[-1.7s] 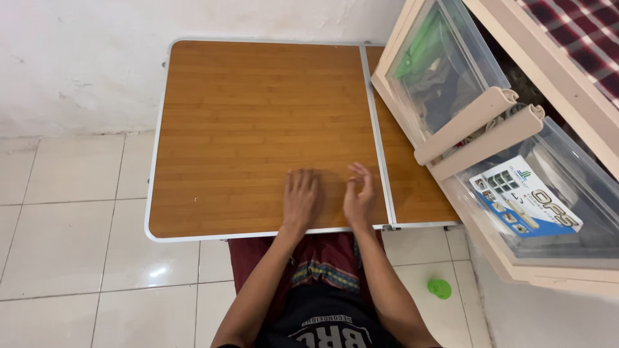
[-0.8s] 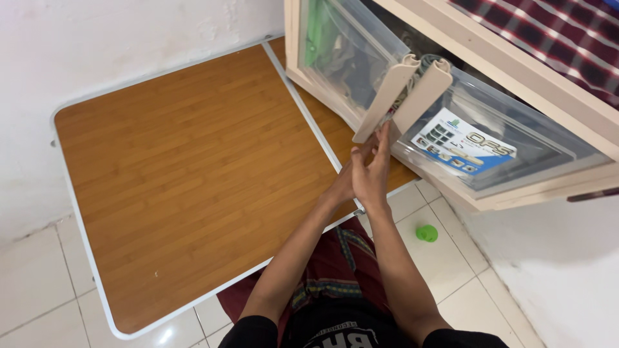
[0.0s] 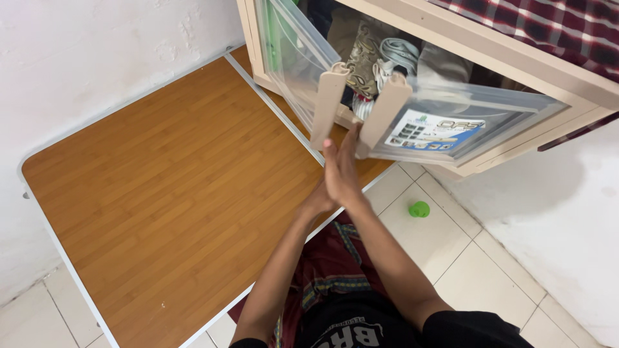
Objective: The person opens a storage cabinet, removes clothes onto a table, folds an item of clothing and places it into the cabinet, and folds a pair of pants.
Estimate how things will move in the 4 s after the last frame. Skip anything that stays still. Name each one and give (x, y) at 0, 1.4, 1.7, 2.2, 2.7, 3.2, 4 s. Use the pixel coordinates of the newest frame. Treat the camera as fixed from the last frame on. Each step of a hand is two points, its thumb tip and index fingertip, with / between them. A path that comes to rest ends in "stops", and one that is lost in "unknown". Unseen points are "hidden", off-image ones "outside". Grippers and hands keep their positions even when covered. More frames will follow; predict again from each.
clear plastic cabinet door: (298, 68) (202, 52) stops
clear plastic cabinet door with label sticker: (445, 126) (477, 183) (500, 201) stops
bundle of clothes with white folded garment: (406, 66) (406, 66) (406, 66) (406, 66) (498, 44) (508, 30) (501, 13)
left hand: (351, 196)/(343, 147) (354, 178)/(334, 142) (348, 152)/(337, 127) (393, 116)/(369, 99) (435, 101)/(380, 79) (450, 98)/(383, 72) (447, 86)/(382, 70)
right hand: (330, 140)/(356, 124) (355, 134)/(419, 139) (418, 94)/(472, 100) (462, 104)/(506, 118) (493, 101)/(504, 130) (486, 94)/(493, 112) (464, 94)/(461, 100)

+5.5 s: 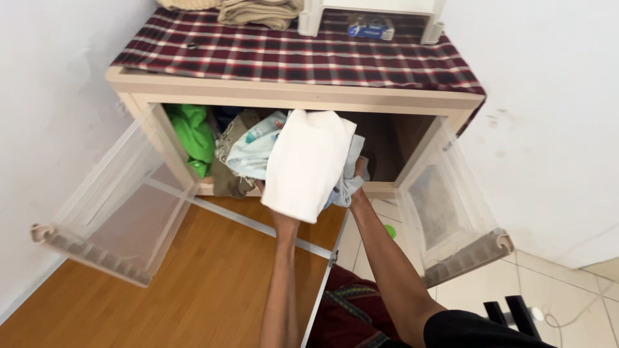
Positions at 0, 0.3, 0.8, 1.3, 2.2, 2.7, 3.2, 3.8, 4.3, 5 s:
bundle of clothes with white folded garment: (302, 162) (260, 187) (200, 262) (150, 322) outside outside outside outside outside outside
left hand: (301, 183)/(268, 167) (262, 220)/(234, 208) (206, 296)/(183, 298) outside outside outside outside outside outside outside
right hand: (349, 144)/(337, 141) (311, 171)/(300, 169) (244, 233)/(234, 234) (202, 321)/(192, 318) outside outside outside outside outside/(30, 313) outside

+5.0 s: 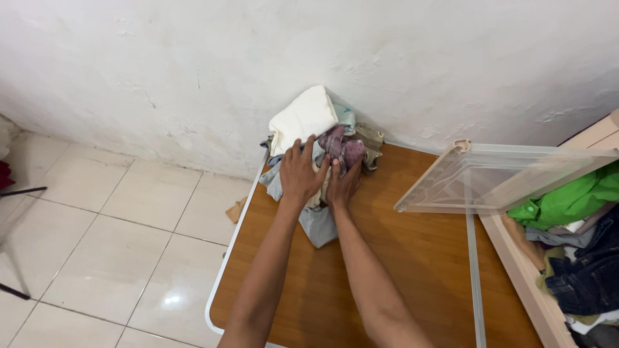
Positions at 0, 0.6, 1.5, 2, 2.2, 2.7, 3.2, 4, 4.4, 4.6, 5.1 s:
bundle of clothes with blue jeans: (590, 282) (590, 282) (590, 282) (590, 282) (590, 282) (590, 282) (590, 282) (590, 282) (611, 308) (608, 304) (614, 301)
left hand: (327, 158)/(311, 136) (330, 154)/(301, 131) (328, 141)/(334, 125) (348, 185)/(346, 165) (360, 230)/(360, 215) (407, 297)/(410, 284) outside/(542, 344) outside outside outside outside
right hand: (335, 161)/(361, 154) (324, 201)/(365, 187) (301, 224)/(331, 192) (310, 228)/(336, 199) (323, 246)/(348, 222) (376, 303)/(387, 282) outside outside outside outside outside

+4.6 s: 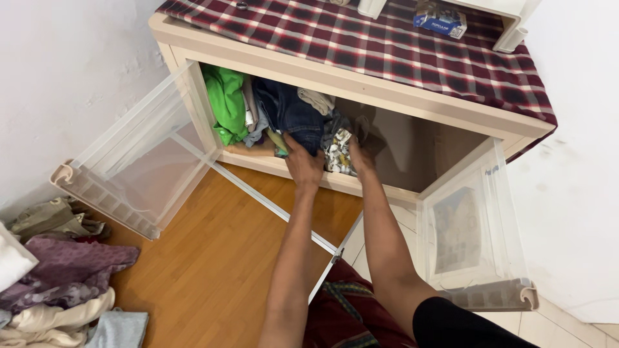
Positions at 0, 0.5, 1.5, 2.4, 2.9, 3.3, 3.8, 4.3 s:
bundle of clothes with blue jeans: (311, 128) (310, 124) (317, 163) (217, 275) (203, 278) (196, 294) (173, 323) (7, 324)
left hand: (322, 150)/(281, 129) (327, 148)/(308, 136) (336, 197)/(317, 169) (223, 305)/(203, 311) (208, 320)/(128, 347) (197, 344)/(145, 344) outside outside
right hand: (351, 134)/(361, 141) (352, 124)/(335, 130) (353, 140)/(342, 139) (258, 248)/(249, 237) (229, 257)/(227, 241) (216, 275)/(205, 285) (203, 294)/(183, 303) (93, 259)/(58, 271)

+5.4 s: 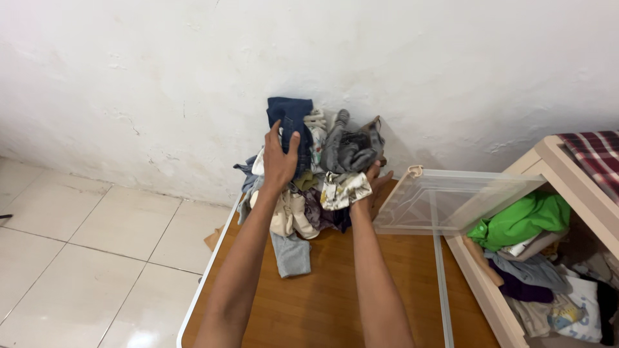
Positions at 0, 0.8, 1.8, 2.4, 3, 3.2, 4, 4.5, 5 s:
bundle of clothes with bright green garment: (530, 256) (530, 256) (530, 256) (530, 256) (530, 256) (530, 256) (530, 256) (568, 264) (567, 260)
left hand: (297, 133)/(277, 121) (342, 146)/(333, 125) (343, 150)/(337, 125) (353, 206)/(352, 187) (405, 308)/(404, 305) (435, 328)/(434, 322) (538, 333)/(539, 311) (567, 281)/(537, 215) (585, 236)/(542, 212)
right hand: (377, 161)/(393, 171) (339, 180)/(386, 171) (345, 193)/(388, 183) (325, 226)/(354, 206) (406, 306)/(405, 305) (435, 322)/(438, 320) outside outside (616, 292)/(600, 292)

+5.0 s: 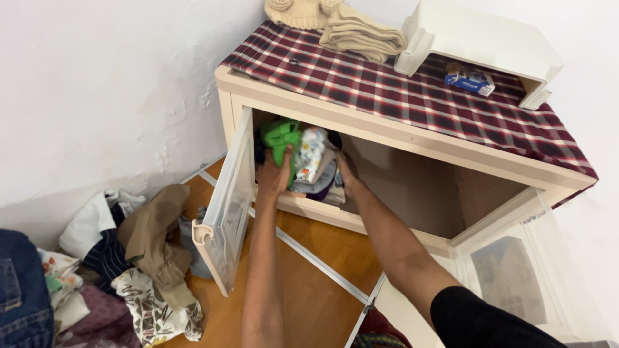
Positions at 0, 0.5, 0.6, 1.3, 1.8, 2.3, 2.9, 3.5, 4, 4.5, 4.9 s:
bundle of clothes with bright green garment: (305, 158) (302, 157) (302, 158) (326, 172) (334, 231) (282, 314) outside outside outside outside outside
left hand: (291, 143)/(264, 145) (299, 148)/(265, 144) (298, 145)/(264, 145) (344, 181)/(304, 160) (368, 288)/(328, 255) outside outside outside outside outside outside
right hand: (337, 148)/(334, 151) (332, 150)/(320, 159) (331, 149)/(311, 156) (347, 162)/(333, 148) (355, 243)/(332, 234) (317, 343)/(286, 330) outside outside outside outside outside

